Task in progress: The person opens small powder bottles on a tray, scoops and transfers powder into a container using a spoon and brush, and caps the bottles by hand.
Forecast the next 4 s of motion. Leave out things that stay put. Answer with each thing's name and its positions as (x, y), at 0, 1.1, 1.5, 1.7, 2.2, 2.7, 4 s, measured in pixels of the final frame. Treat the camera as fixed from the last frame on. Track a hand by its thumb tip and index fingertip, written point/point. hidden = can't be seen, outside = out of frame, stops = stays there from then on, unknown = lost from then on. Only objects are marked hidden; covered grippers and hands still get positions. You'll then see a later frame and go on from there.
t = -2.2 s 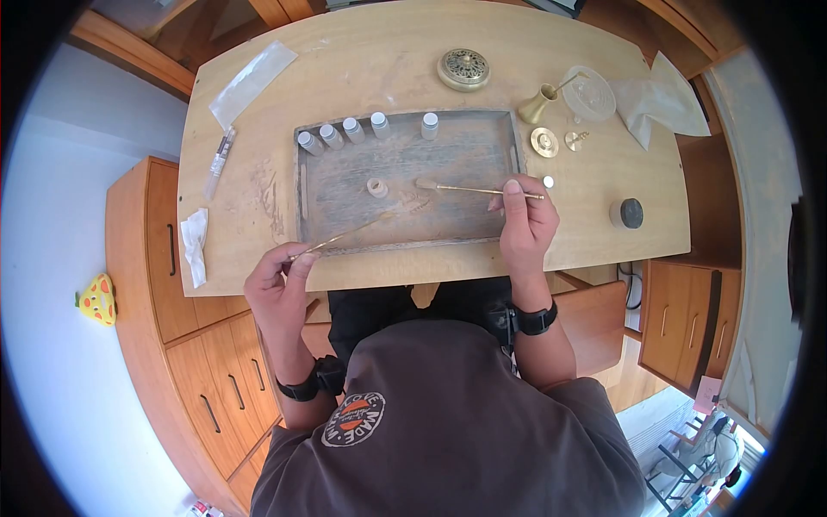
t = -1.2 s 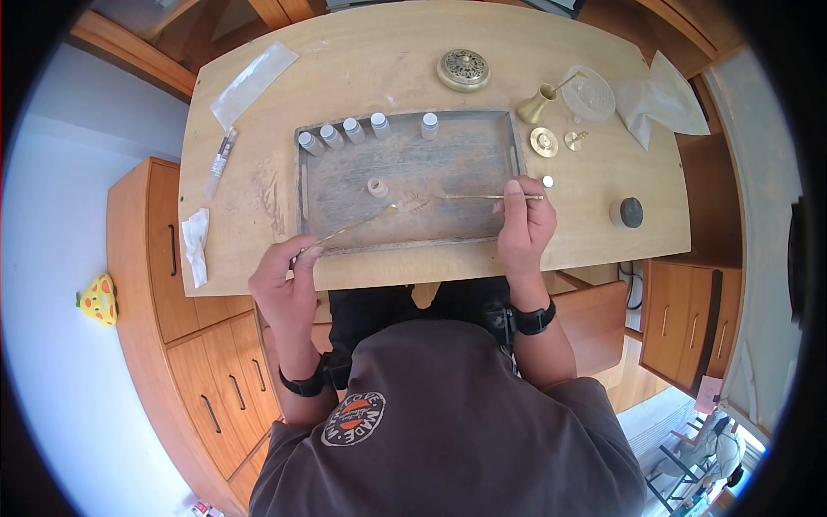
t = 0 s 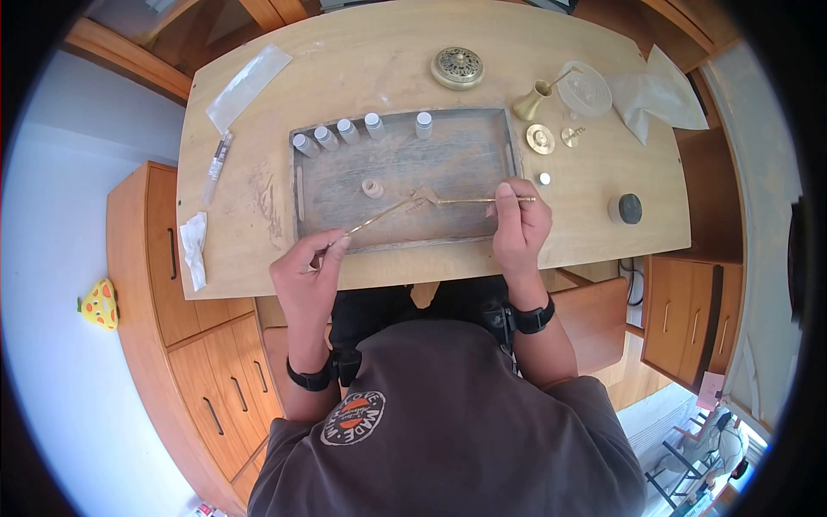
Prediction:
long brass spoon: (364, 225) (343, 224) (316, 212) (319, 209) (320, 208) (316, 209) (353, 231)
left hand: (340, 240)/(337, 232) (299, 251)/(297, 240) (267, 248)/(265, 239) (272, 245)/(269, 236) (277, 243)/(271, 235) (271, 248)/(267, 239) (320, 246)/(317, 242)
right hand: (502, 186)/(492, 195) (518, 183)/(506, 186) stops

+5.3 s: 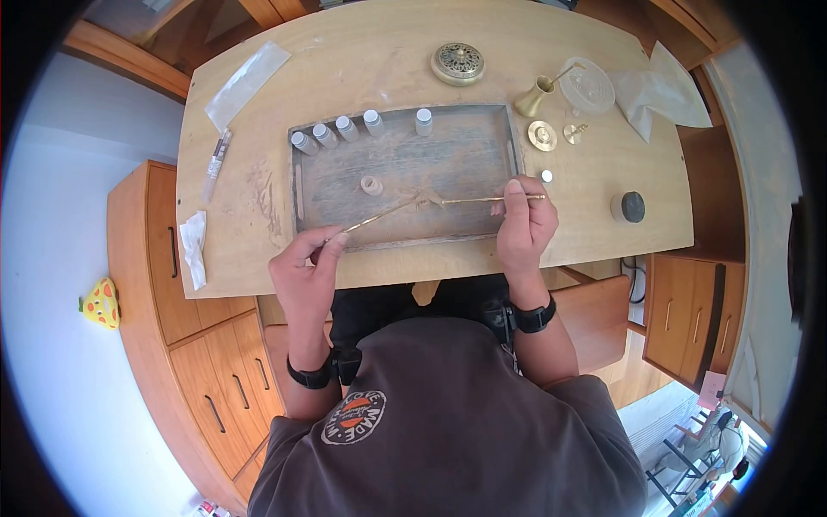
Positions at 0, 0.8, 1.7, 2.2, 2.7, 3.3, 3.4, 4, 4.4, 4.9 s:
long brass spoon: (366, 222) (362, 218) (306, 208) (306, 211) (302, 212) (305, 212) (306, 212) (309, 213) (310, 213) (319, 226)
left hand: (340, 237)/(335, 228) (322, 240)/(319, 233) (262, 243)/(256, 235) (267, 242)/(262, 235) (267, 241)/(261, 237) (268, 242)/(262, 236) (269, 243)/(263, 237) (275, 243)/(269, 236) (275, 243)/(269, 236) (277, 254)/(271, 247)
right hand: (513, 183)/(502, 192) (536, 185)/(522, 187) (524, 181)/(512, 185) (522, 180)/(509, 182) (525, 179)/(512, 181) stops

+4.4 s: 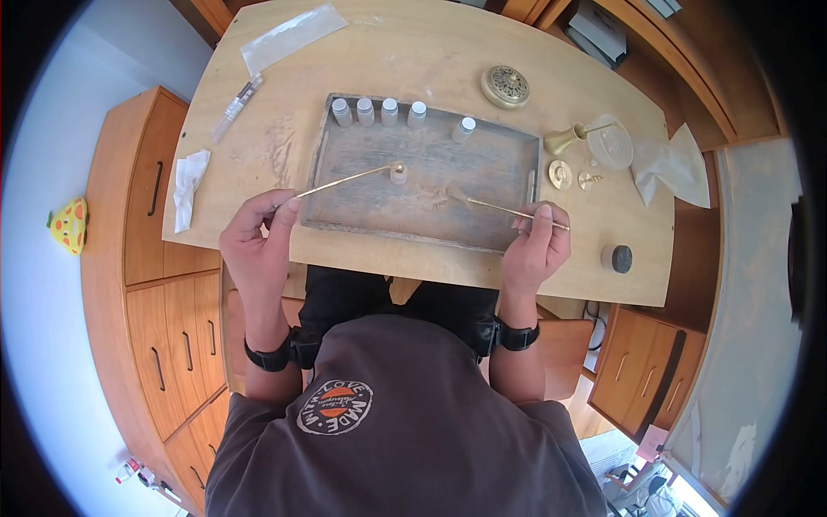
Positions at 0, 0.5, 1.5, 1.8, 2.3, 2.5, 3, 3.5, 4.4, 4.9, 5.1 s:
long brass spoon: (336, 182) (342, 198) (381, 209) (384, 207) (385, 208) (384, 208) (382, 208) (380, 209) stops
left hand: (290, 202)/(286, 194) (290, 214)/(286, 205) (350, 220)/(348, 213) (355, 219)/(352, 212) (357, 218)/(354, 211) (356, 218)/(353, 211) (356, 218)/(350, 212) stops
right hand: (547, 209)/(532, 211) (551, 212)/(537, 212) (531, 206)/(520, 209) (529, 207)/(517, 211) (529, 209)/(517, 212) (536, 208)/(524, 208) (528, 204)/(517, 204) (537, 210)/(524, 210) (538, 209)/(525, 207) (548, 218)/(536, 217) (546, 218)/(534, 216)

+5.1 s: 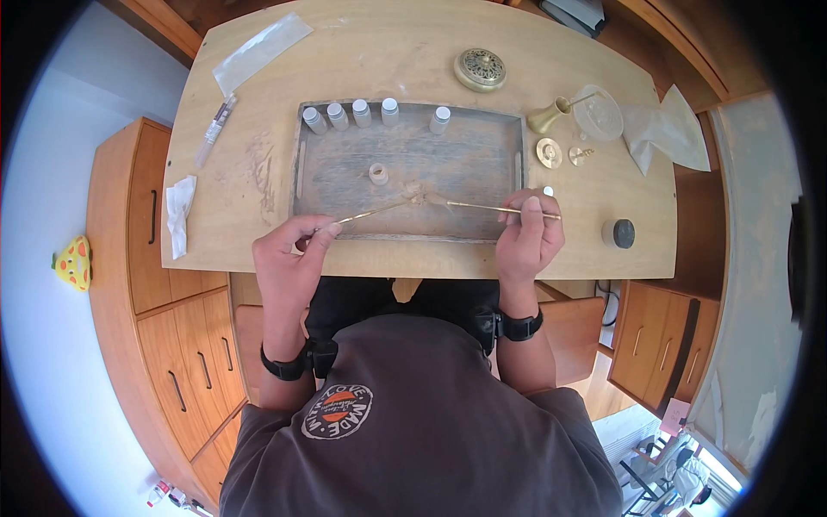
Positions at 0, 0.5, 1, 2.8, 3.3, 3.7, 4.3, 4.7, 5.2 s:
long brass spoon: (357, 216) (355, 216) (354, 218) (319, 197) (322, 196) (278, 194) (291, 211) (298, 210) (315, 204)
brass-handled brush: (494, 208) (492, 210) (493, 205) hidden (495, 204) (495, 191) (496, 190) (490, 197) (496, 201)
left hand: (332, 226)/(328, 222) (327, 228)/(324, 225) (328, 229)/(324, 225) (277, 227)/(272, 221) (273, 230)/(269, 223) (251, 231)/(246, 223) (274, 237)/(270, 232) (280, 236)/(275, 230) (285, 241)/(280, 233)

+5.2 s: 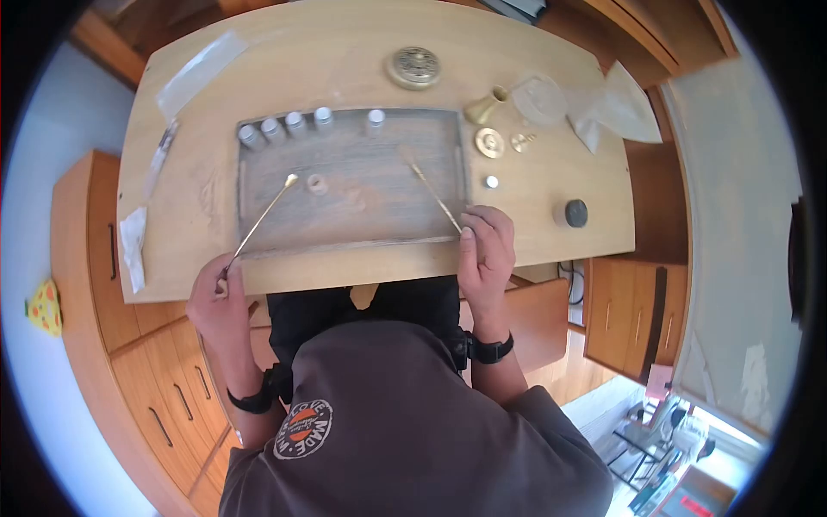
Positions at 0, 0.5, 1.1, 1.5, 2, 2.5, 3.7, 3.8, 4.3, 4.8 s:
small glass powder bottle: (317, 185) (317, 185) (317, 185) (317, 188) (326, 201) (332, 204) (328, 213) stops
small silver bottle cap: (491, 181) (491, 181) (506, 184) (420, 202) (337, 196) (342, 199) (339, 212) stops
left hand: (234, 263)/(229, 256) (235, 264)/(229, 256) (288, 222)/(267, 190) (318, 205)/(306, 177) (328, 215)/(318, 195) (331, 220)/(327, 192) (323, 226)/(325, 202) stops
right hand: (468, 230)/(468, 218) (514, 212)/(526, 190) (507, 189)/(507, 174) (424, 208)/(424, 191) (343, 207)/(333, 187) (346, 206)/(340, 186) (346, 220)/(336, 201) (344, 219)/(343, 203) (342, 215)/(352, 203) (340, 213)/(353, 202)

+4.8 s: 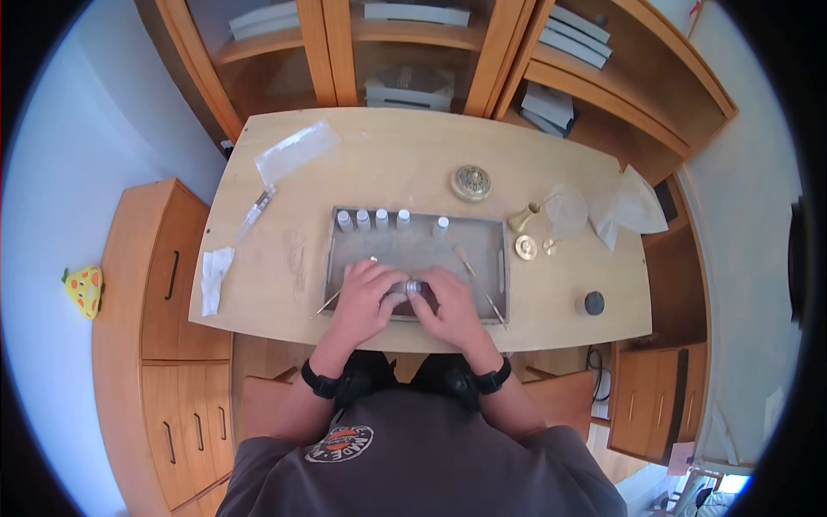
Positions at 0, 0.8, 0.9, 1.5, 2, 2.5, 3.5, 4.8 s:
brass-handled brush: (482, 287) (482, 287) (482, 287) (482, 287) (482, 287) (487, 273) (434, 253) (438, 286)
small glass powder bottle: (401, 288) (412, 221) (415, 217) (422, 220) stops
small silver bottle cap: (413, 287) (418, 221) (420, 214) stops
left hand: (398, 296)/(403, 280) (417, 233)/(417, 215) (419, 227)/(421, 211) (420, 230)/(425, 213) (347, 260)/(341, 242) (331, 312)/(313, 303) (318, 316)/(311, 321) (310, 320)/(307, 324)
right hand: (412, 290)/(422, 284) (421, 291)/(427, 289) (424, 289)/(429, 289) (424, 290)/(429, 291) (493, 284)/(500, 279) (490, 281)/(495, 280) (447, 265)/(440, 259) (458, 294)/(454, 290)

